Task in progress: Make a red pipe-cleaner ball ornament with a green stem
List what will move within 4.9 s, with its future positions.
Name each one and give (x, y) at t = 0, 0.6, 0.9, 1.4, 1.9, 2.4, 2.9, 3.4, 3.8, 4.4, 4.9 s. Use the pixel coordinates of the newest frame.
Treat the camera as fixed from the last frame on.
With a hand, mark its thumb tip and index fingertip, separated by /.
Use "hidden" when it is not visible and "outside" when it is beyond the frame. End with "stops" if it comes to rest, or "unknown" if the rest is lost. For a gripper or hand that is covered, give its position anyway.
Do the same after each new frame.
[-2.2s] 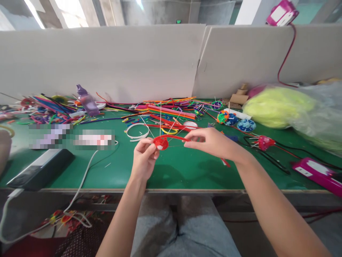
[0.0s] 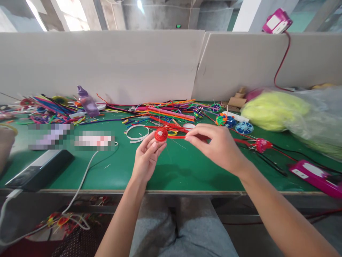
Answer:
red pipe-cleaner ball with white spokes and a loose red tail: (161, 135) (164, 136) (165, 137) (164, 135) (166, 139) (168, 140) (170, 140) (179, 135) (169, 143) (168, 138) (168, 139)
left hand: (159, 144)/(156, 132) (161, 144)/(159, 134) (161, 145)/(159, 134) (161, 144)/(158, 134) (163, 145)/(159, 134) (164, 146)/(160, 135) (166, 147)/(163, 140) (155, 144)/(157, 141) (167, 146)/(170, 147) (166, 145)/(169, 141) (167, 146)/(170, 143)
right hand: (188, 137)/(187, 144) (176, 151)/(176, 158) (177, 151)/(176, 158) (182, 150)/(173, 150) (176, 152)/(170, 150) (175, 153)/(169, 153) (175, 149)/(172, 150) (186, 139)/(182, 141) (179, 145)/(176, 140) (170, 153)/(174, 156) (170, 151)/(171, 151)

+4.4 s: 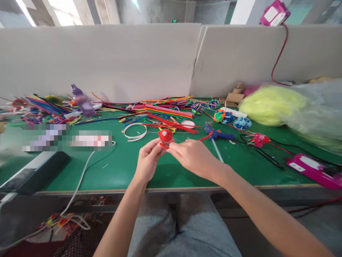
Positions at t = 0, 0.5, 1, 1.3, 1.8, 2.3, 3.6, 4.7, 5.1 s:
red pipe-cleaner ball with white spokes and a loose red tail: (166, 136) (166, 137) (159, 135) (157, 134) (156, 134) (160, 136) (161, 138) (168, 143) (179, 158)
left hand: (164, 143)/(168, 139) (165, 144)/(168, 140) (158, 140)/(162, 140) (157, 139)/(159, 139) (156, 139)/(158, 139) (159, 139)/(162, 139) (159, 142)/(159, 142) (166, 147)/(165, 149) (174, 160)/(175, 164)
right hand: (168, 151)/(172, 153) (169, 148)/(170, 148) (171, 154)/(176, 160) (175, 162)/(177, 170) (175, 161)/(176, 170) (188, 149)/(192, 154) (197, 135)/(201, 144) (204, 130)/(206, 135) (194, 127)/(199, 129)

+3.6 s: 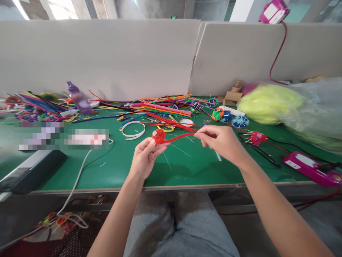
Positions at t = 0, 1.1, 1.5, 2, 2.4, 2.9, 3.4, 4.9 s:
red pipe-cleaner ball with white spokes and a loose red tail: (159, 137) (166, 141) (177, 157) (177, 163) (191, 182) (201, 186) (205, 197) (184, 156)
left hand: (157, 140)/(157, 141) (164, 146)/(163, 148) (172, 158)/(172, 162) (170, 164)/(171, 167) (186, 182)/(186, 188) (190, 184)/(188, 190) (194, 194)/(195, 203) (176, 161)/(176, 165)
right hand: (195, 134)/(199, 143) (202, 129)/(204, 134) (192, 126)/(197, 128) (200, 131)/(204, 136) (195, 139)/(195, 140) (188, 130)/(184, 132) (178, 138)/(174, 138) (174, 198)/(165, 203)

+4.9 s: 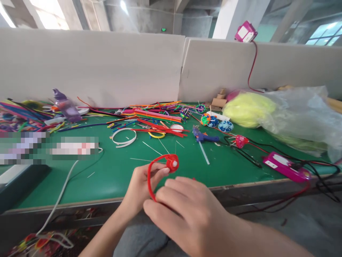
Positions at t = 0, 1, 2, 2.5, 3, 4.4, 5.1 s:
red pipe-cleaner ball with white spokes and a loose red tail: (172, 163) (173, 161) (168, 138) (165, 137) (164, 141) (157, 151) (161, 155)
left hand: (166, 168)/(166, 172) (174, 173)/(172, 168) (162, 143)/(170, 146) (153, 143)/(155, 135) (166, 148)/(163, 138) (164, 157)/(156, 147) (168, 161)/(158, 149)
right hand: (160, 206)/(153, 212) (177, 176)/(172, 172) (172, 144)/(170, 144) (169, 144)/(169, 144) (169, 145)/(168, 146) (172, 146)/(174, 147) (167, 155)/(169, 158)

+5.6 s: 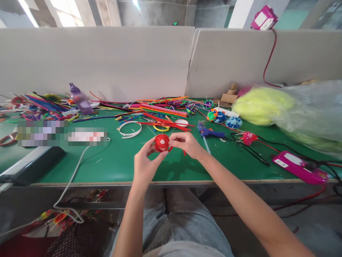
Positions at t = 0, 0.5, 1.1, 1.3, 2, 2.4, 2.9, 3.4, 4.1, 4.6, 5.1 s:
red pipe-cleaner ball with white spokes and a loose red tail: (162, 143) (162, 143) (163, 144) (164, 145) (156, 141) (155, 142) (157, 142) (157, 143) (158, 143) (161, 140) (167, 125)
left hand: (167, 151)/(158, 138) (165, 149)/(158, 139) (165, 150)/(160, 139) (165, 151)/(161, 140) (162, 147)/(154, 138) (161, 147)/(152, 140) (163, 148)/(155, 140) (162, 148)/(156, 140) (163, 148)/(156, 140) (166, 147)/(161, 138) (172, 131)/(168, 122)
right hand: (168, 143)/(170, 146) (167, 143)/(170, 147) (169, 145)/(162, 135) (169, 147)/(162, 139) (166, 148)/(166, 142) (166, 145)/(170, 147) (164, 152)/(165, 152) (165, 146)/(166, 148) (165, 147)/(165, 141) (164, 148)/(159, 133) (171, 130)/(165, 118)

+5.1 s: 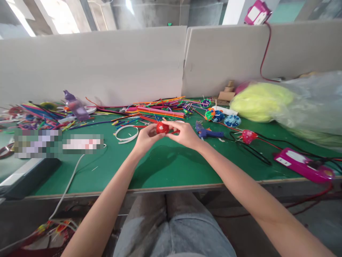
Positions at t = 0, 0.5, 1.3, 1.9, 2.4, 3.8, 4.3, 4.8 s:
left hand: (167, 135)/(164, 126) (162, 132)/(163, 129) (158, 129)/(160, 130) (160, 131)/(161, 133) (159, 130)/(157, 134) (163, 133)/(161, 135) (162, 133)/(161, 134) (164, 135)/(161, 132)

